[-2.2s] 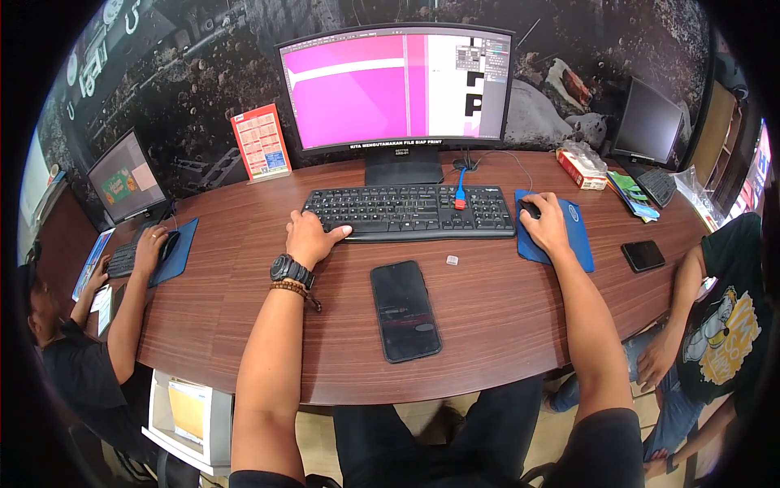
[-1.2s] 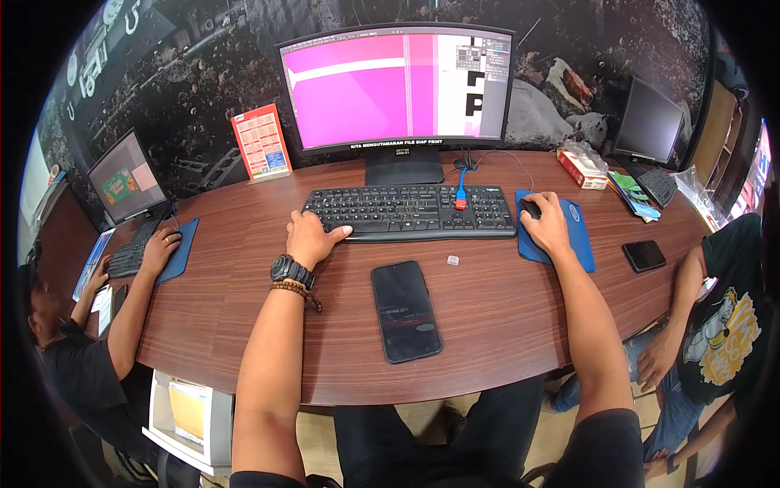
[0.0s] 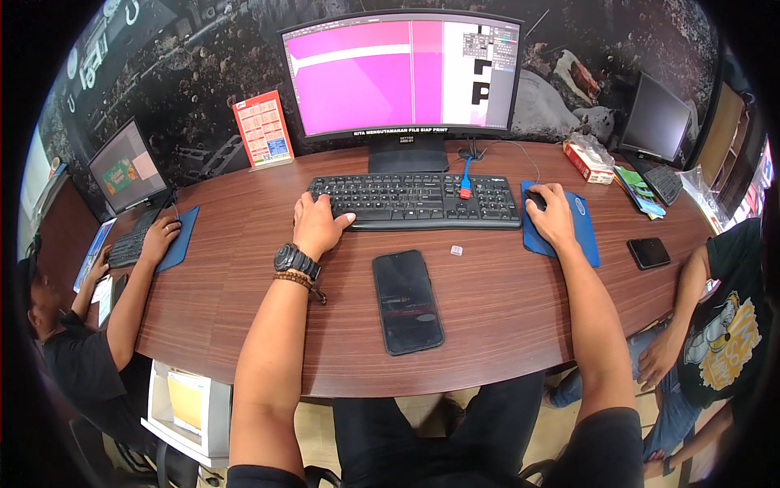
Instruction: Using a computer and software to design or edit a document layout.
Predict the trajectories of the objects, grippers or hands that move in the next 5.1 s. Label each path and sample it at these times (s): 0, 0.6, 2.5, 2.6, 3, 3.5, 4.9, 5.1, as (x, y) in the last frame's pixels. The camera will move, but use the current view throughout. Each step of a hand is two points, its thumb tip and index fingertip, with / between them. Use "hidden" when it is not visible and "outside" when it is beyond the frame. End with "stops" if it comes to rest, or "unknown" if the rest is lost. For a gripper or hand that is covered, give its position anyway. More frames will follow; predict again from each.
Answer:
left hand: (351, 216)/(326, 204) (351, 216)/(327, 203) (354, 217)/(329, 205) (355, 217)/(329, 205) (354, 217)/(329, 205) (351, 217)/(317, 206) (353, 218)/(313, 214) (353, 218)/(313, 214)

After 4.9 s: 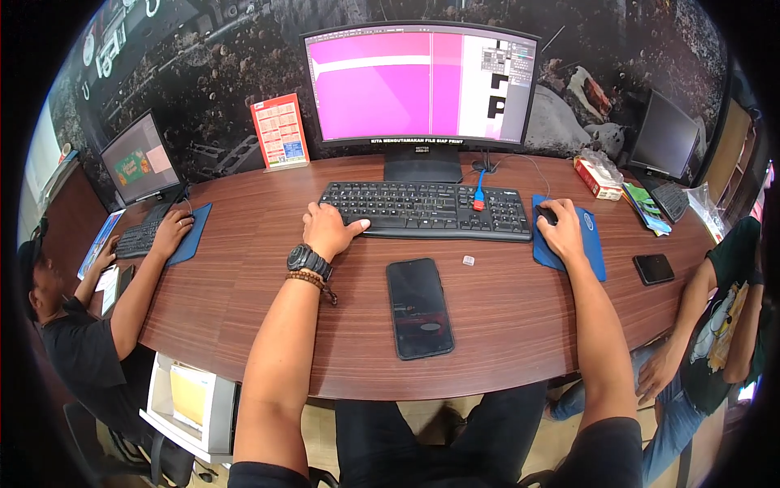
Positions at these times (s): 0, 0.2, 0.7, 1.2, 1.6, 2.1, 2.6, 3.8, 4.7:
left hand: (366, 224)/(326, 218) (366, 224)/(327, 218) (366, 224)/(327, 218) (365, 227)/(326, 217) (365, 225)/(327, 221) (366, 226)/(327, 217) (391, 222)/(362, 198) (364, 217)/(331, 219) (365, 218)/(331, 221)

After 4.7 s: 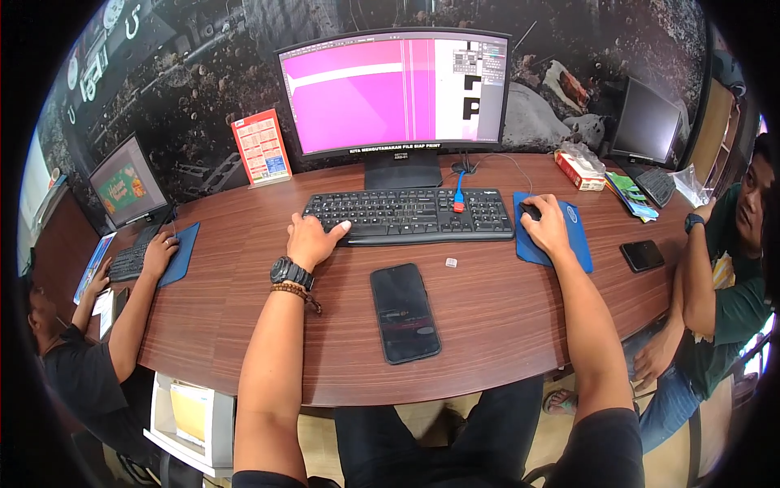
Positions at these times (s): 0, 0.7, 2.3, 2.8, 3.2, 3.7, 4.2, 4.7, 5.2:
left hand: (348, 227)/(316, 233) (349, 227)/(316, 231) (349, 227)/(316, 233) (349, 227)/(317, 232) (350, 226)/(318, 232) (346, 226)/(326, 217) (342, 225)/(316, 222) (341, 228)/(316, 222) (341, 226)/(317, 214)

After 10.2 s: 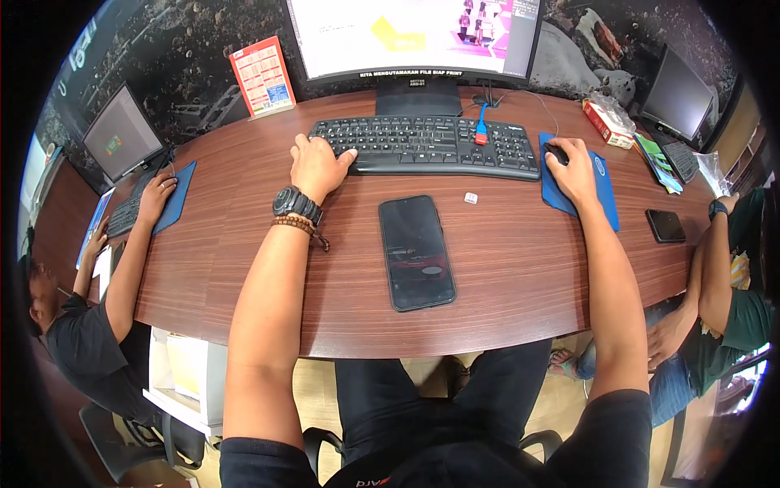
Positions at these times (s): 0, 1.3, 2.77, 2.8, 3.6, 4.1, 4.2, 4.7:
left hand: (352, 154)/(321, 151) (351, 155)/(327, 142) (356, 153)/(351, 147) (355, 153)/(348, 145) (349, 157)/(326, 143) (350, 155)/(329, 148) (351, 154)/(333, 145) (374, 161)/(364, 139)

